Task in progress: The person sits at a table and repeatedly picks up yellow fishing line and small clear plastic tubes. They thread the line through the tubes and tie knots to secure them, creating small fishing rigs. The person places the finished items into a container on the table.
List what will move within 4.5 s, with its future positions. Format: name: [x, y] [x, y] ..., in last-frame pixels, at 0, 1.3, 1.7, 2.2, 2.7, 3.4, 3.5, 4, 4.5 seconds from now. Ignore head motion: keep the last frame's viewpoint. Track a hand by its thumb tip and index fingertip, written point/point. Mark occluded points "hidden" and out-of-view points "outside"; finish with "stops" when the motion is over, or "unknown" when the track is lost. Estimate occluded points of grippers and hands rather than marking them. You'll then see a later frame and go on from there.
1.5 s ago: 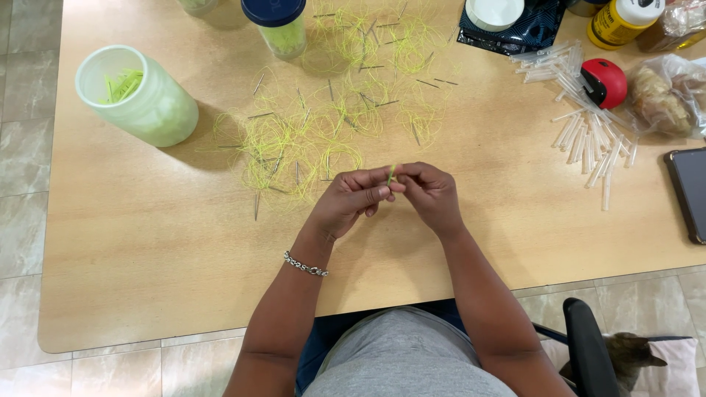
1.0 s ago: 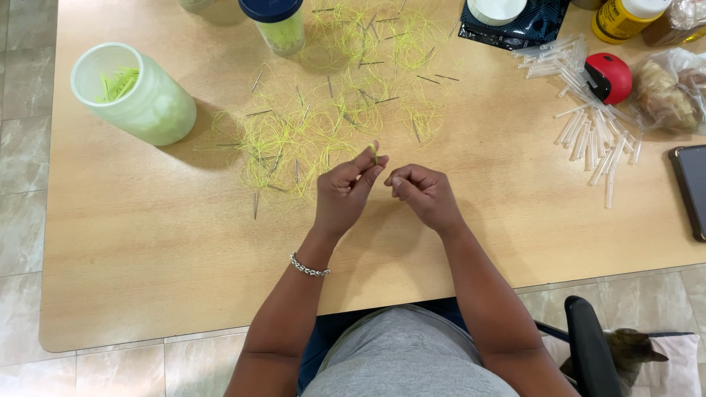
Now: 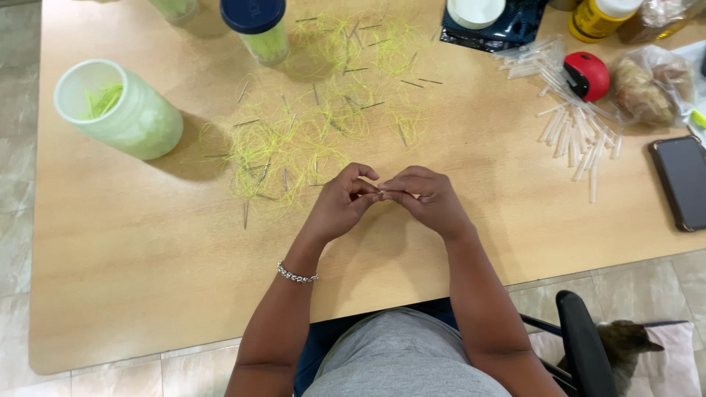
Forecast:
coiled yellow fishing line with needle: [378, 190] hidden [461, 150] [534, 115] [590, 111] [510, 125] [480, 141] [414, 190] [415, 195]
small clear plastic tube: hidden hidden hidden hidden hidden [454, 138] [427, 145] [396, 175] [396, 180]
left hand: [376, 198]/[376, 179] [406, 190]/[408, 195] [458, 153]/[457, 152] [530, 110]/[524, 118] [529, 115]/[525, 112] [465, 155]/[471, 154] [445, 160]/[445, 157] [415, 193]/[411, 190] [410, 196]/[408, 195]
right hand: [385, 193]/[383, 185] [408, 195]/[405, 174] [464, 154]/[466, 152] [544, 118]/[538, 119] [597, 111]/[597, 111] [513, 125]/[512, 126] [481, 141]/[480, 141] [417, 189]/[415, 189] [418, 196]/[418, 195]

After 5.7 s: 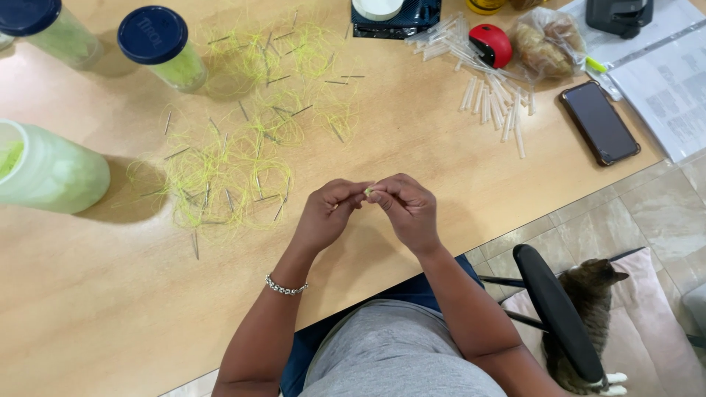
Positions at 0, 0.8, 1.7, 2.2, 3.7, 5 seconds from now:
coiled yellow fishing line with needle: [367, 192] [377, 189] [383, 185] [376, 189] [368, 194] [370, 205]
small clear plastic tube: hidden [357, 191] [351, 199] [365, 192] [362, 196] [365, 206]
left hand: [365, 196]/[372, 185] [354, 184]/[365, 185] [359, 197]/[365, 179] [358, 195]/[364, 197] [363, 198]/[368, 189] [366, 209]/[366, 207]
right hand: [372, 191]/[372, 191] [383, 186]/[381, 187] [388, 181]/[387, 182] [382, 186]/[381, 187] [373, 192]/[371, 192] [372, 210]/[368, 196]

